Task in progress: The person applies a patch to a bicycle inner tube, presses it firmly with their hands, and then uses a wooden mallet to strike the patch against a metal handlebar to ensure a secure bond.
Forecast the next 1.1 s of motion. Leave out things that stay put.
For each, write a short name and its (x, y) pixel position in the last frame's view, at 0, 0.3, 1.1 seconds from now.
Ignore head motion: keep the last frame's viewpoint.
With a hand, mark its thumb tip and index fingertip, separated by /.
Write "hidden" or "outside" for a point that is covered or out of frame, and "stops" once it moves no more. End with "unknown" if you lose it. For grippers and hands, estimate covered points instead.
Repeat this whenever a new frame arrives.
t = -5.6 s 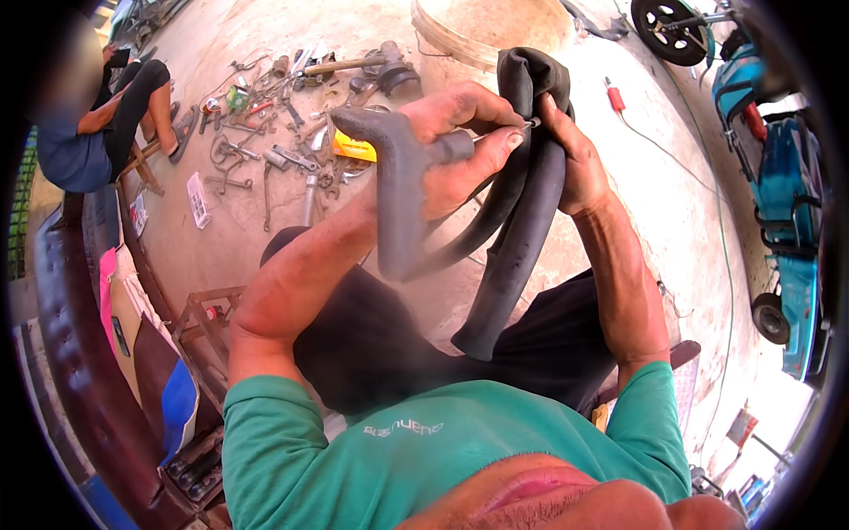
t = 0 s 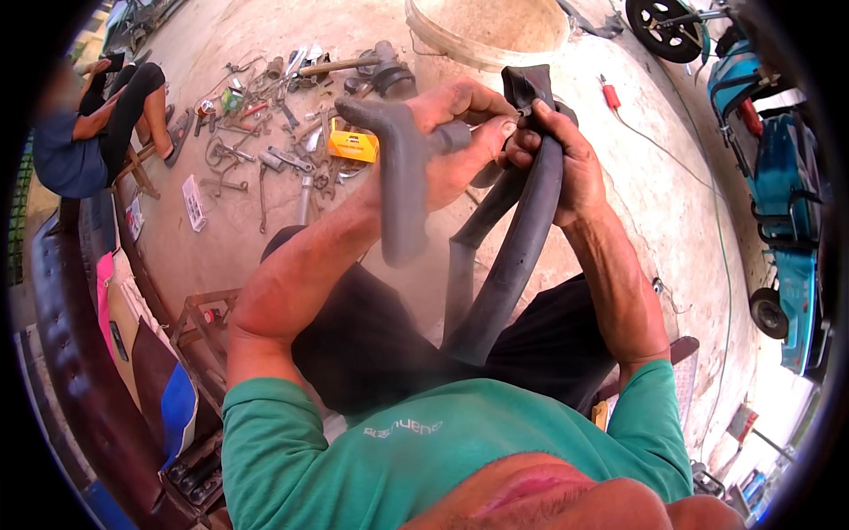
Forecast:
black rubber inner tube: (533, 192) (530, 190) (512, 179)
tool with black pistol-grip handle: (407, 148) (403, 138) (381, 119)
left hand: (503, 124)/(504, 110) (502, 120)/(504, 112) (489, 107)/(508, 98)
right hand: (547, 100)/(519, 120) (542, 102)/(514, 121) (528, 112)/(485, 115)

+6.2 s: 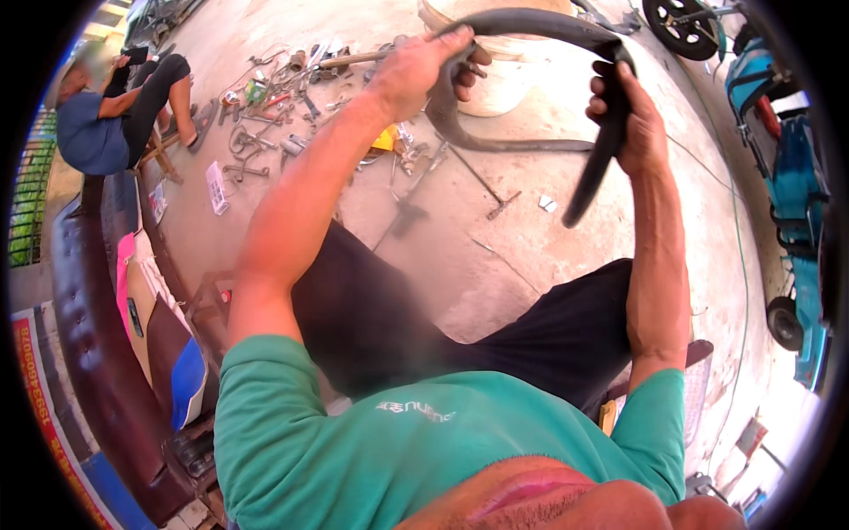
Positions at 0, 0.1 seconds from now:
left hand: (468, 46)/(480, 57) (468, 26)/(488, 45)

